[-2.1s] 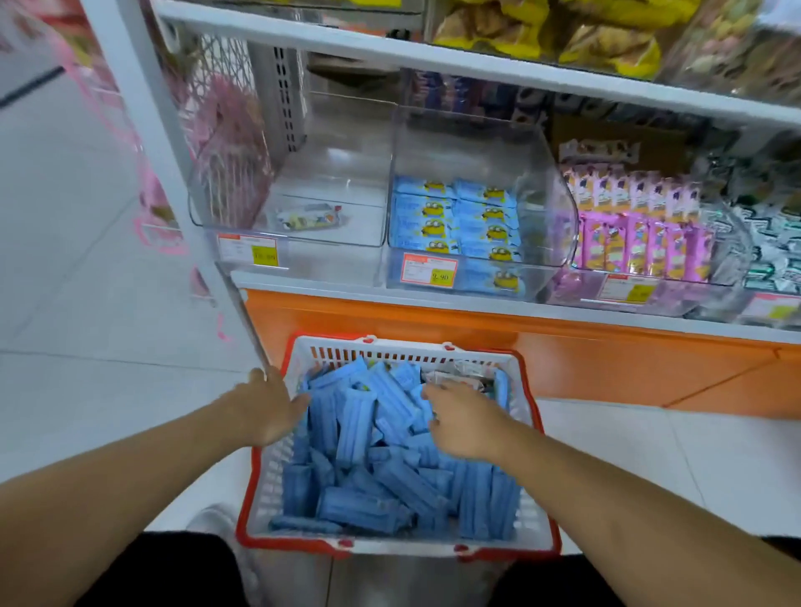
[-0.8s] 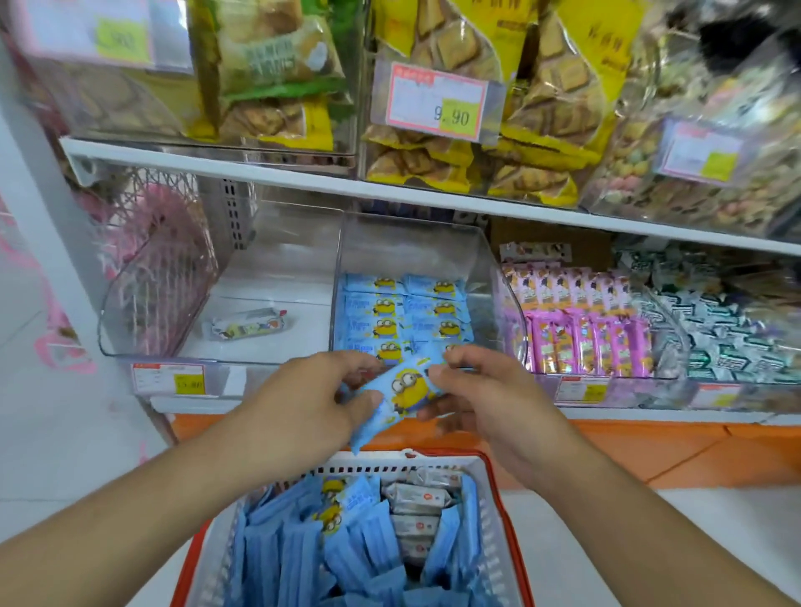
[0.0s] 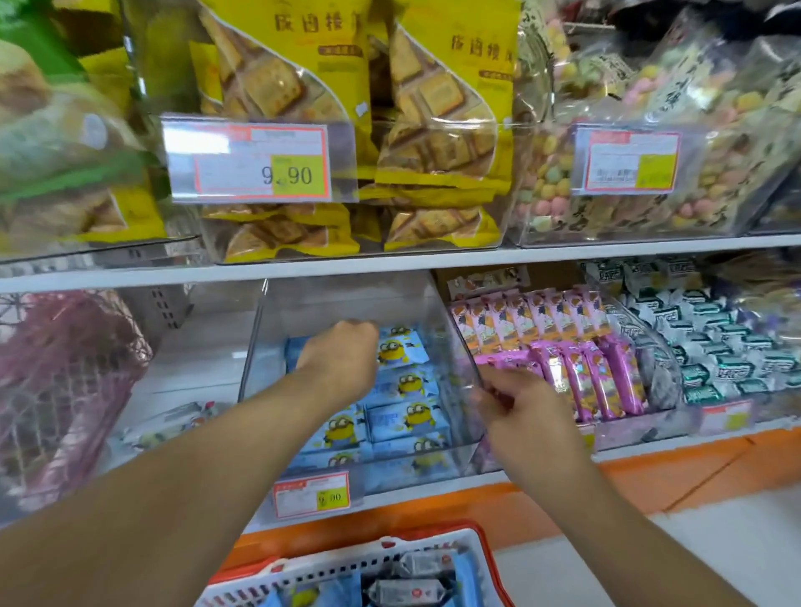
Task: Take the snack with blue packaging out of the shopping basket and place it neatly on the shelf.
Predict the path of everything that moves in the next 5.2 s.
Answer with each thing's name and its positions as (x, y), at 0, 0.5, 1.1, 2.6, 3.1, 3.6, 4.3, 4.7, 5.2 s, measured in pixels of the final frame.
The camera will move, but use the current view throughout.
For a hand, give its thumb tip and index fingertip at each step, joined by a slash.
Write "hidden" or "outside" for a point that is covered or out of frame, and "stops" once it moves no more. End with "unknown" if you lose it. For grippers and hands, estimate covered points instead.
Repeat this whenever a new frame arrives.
blue Minion snack packet: hidden hidden hidden (303, 562) (343, 387) (315, 367) stops
left hand: (365, 358)/(368, 340) (378, 366)/(395, 347) (371, 415)/(383, 411) (272, 561)/(274, 551) (249, 413)/(241, 363) (250, 426)/(238, 353) (250, 427)/(234, 355) (251, 425)/(235, 354) (246, 433)/(238, 364)
right hand: (481, 390)/(469, 389) (479, 388)/(467, 373) (467, 407)/(479, 399) (347, 592)/(355, 548) (357, 404)/(355, 373) (326, 375)/(321, 359) (349, 354)/(353, 320) (352, 355)/(364, 326) (355, 359)/(362, 330)

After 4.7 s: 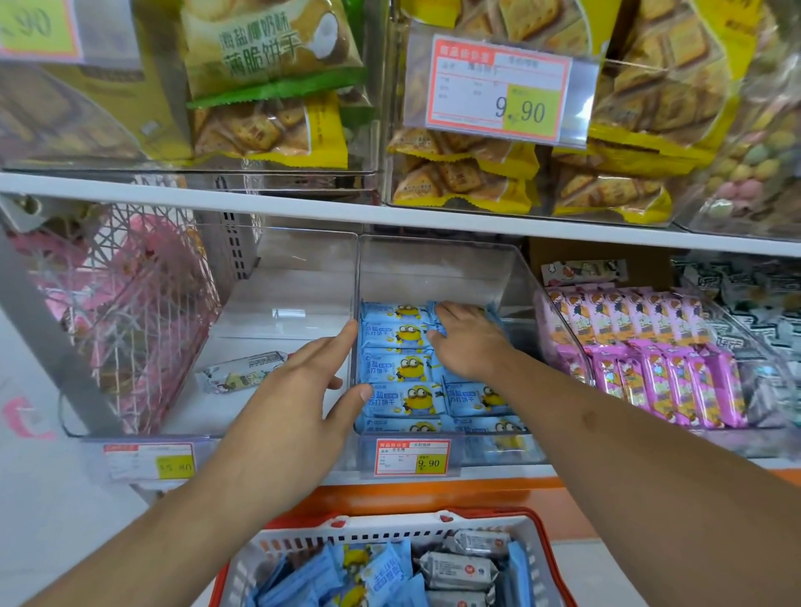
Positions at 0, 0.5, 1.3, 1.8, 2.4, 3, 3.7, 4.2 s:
blue Minion snack packet: outside outside outside outside (445, 537) (465, 350) (467, 338) (474, 339)
left hand: (367, 379)/(354, 305) (365, 386)/(358, 316) outside outside (433, 532)/(445, 520) (365, 386)/(348, 319) (363, 385)/(361, 323) (332, 435)/(327, 402)
right hand: (430, 327)/(439, 301) (447, 331)/(449, 303) outside/(505, 597) outside/(509, 604) (485, 591)/(482, 534) (471, 370)/(460, 321) (502, 371)/(484, 344) (492, 472)/(499, 465)

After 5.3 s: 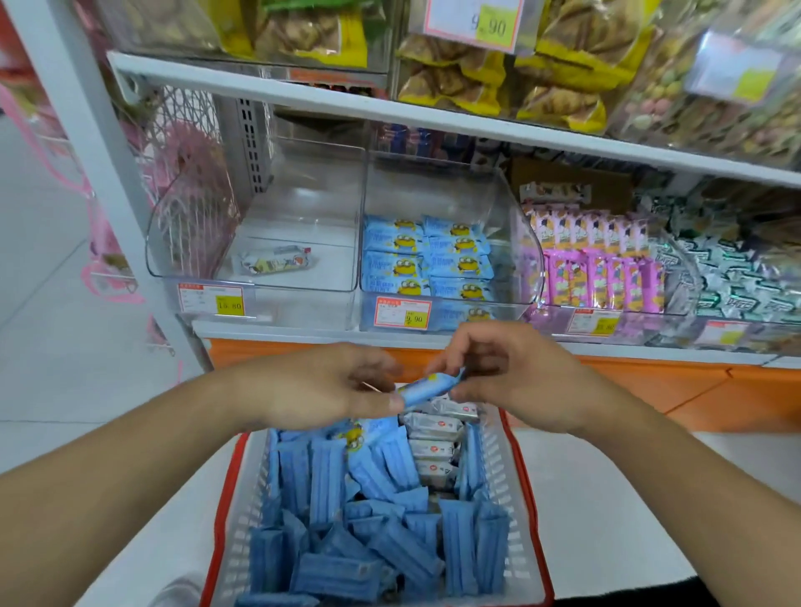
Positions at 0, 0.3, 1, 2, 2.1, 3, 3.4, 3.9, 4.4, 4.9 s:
blue Minion snack packet: (425, 389) (412, 355) (413, 257) (395, 263) stops
blue Minion snack packet: hidden hidden hidden hidden hidden hidden (419, 492) (410, 358) (425, 301) (456, 268)
left hand: (405, 408)/(405, 375) (403, 372)/(403, 323) (365, 256)/(362, 205) (369, 252)/(367, 200) (369, 255)/(366, 203) (308, 475)/(278, 461) (305, 457)/(278, 477) (394, 382)/(413, 364) (421, 319)/(425, 263) (383, 268)/(372, 212)
right hand: (456, 396)/(456, 377) (446, 381)/(438, 348) (425, 266)/(429, 249) (395, 275)/(400, 255) (395, 271)/(402, 253) (410, 514)/(408, 497) (408, 484)/(420, 478) (439, 362)/(434, 344) (425, 319)/(431, 285) (471, 289)/(456, 274)

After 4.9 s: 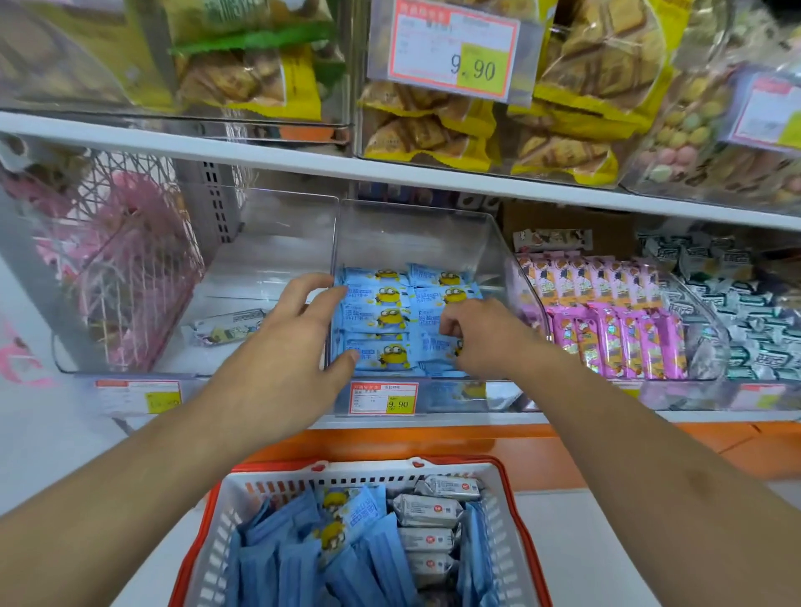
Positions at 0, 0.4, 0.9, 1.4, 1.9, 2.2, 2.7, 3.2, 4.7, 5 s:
blue Minion snack packet: hidden hidden hidden hidden (346, 584) (345, 594) (359, 513) (396, 426) (376, 350) (371, 364)
left hand: (357, 349)/(342, 279) (356, 348)/(345, 283) (352, 353)/(343, 283) (311, 415)/(305, 378) (248, 606)/(184, 568) (247, 606)/outside (348, 473)/(356, 509) (394, 399)/(370, 375) (341, 339)/(333, 277) (312, 387)/(314, 336)
right hand: (465, 355)/(446, 337) (454, 341)/(432, 322) (438, 348)/(454, 374) (446, 407)/(456, 397) outside/(370, 593) outside/(369, 601) (394, 535)/(388, 491) (402, 470)/(415, 412) (393, 354)/(388, 334) (411, 384)/(415, 383)

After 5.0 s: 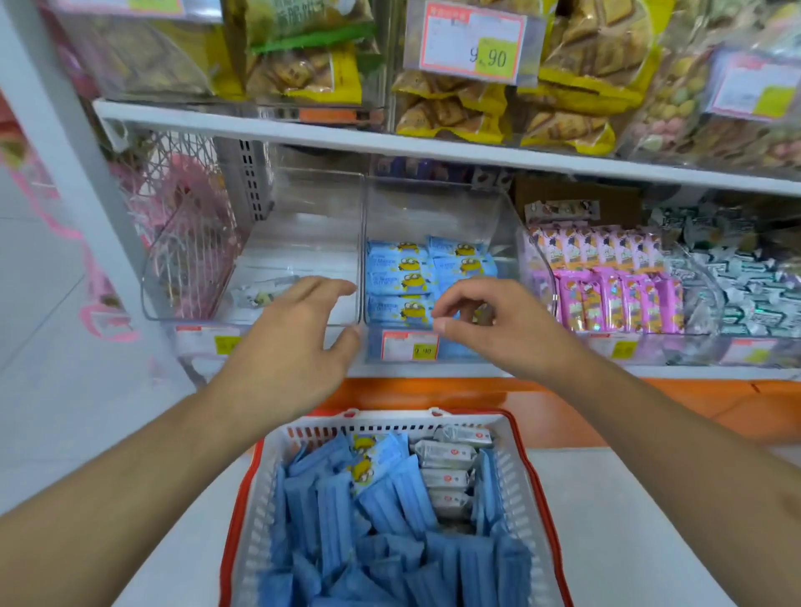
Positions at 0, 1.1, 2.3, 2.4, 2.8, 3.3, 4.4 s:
blue Minion snack packet: hidden (398, 474) (484, 304) (486, 307) (484, 307) (485, 310) (472, 312)
left hand: (355, 324)/(354, 285) (371, 458)/(355, 463) (476, 330)/(475, 307) (484, 344)/(476, 317) (468, 329)/(471, 310) (464, 326)/(471, 322) (287, 499)/(256, 503)
right hand: (435, 326)/(438, 324) (428, 456)/(409, 448) (541, 277)/(539, 243) (541, 277)/(539, 244) (544, 274)/(540, 244) (540, 274)/(537, 243) (368, 541)/(358, 474)

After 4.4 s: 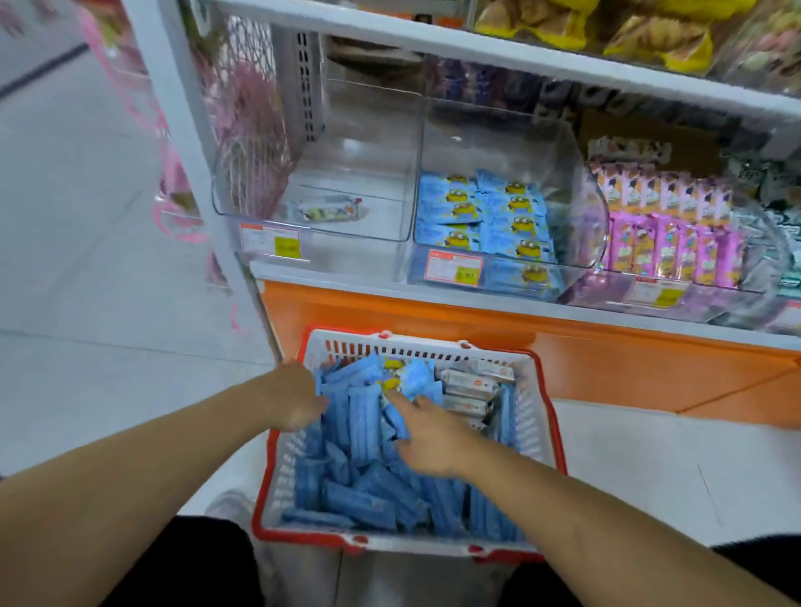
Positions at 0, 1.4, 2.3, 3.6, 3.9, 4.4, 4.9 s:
blue Minion snack packet: (398, 419) (503, 199) (444, 248) (452, 248) (452, 248) hidden hidden
left hand: (328, 392)/(300, 393) (427, 179)/(437, 151) (424, 188)/(427, 152) (428, 192)/(429, 150) (428, 194)/(433, 159) (350, 344)/(334, 342) (326, 394)/(283, 374)
right hand: (394, 440)/(388, 386) (508, 223)/(525, 197) (471, 243)/(460, 254) (464, 221)/(462, 215) (508, 211)/(494, 213) (448, 381)/(436, 370) (356, 432)/(378, 403)

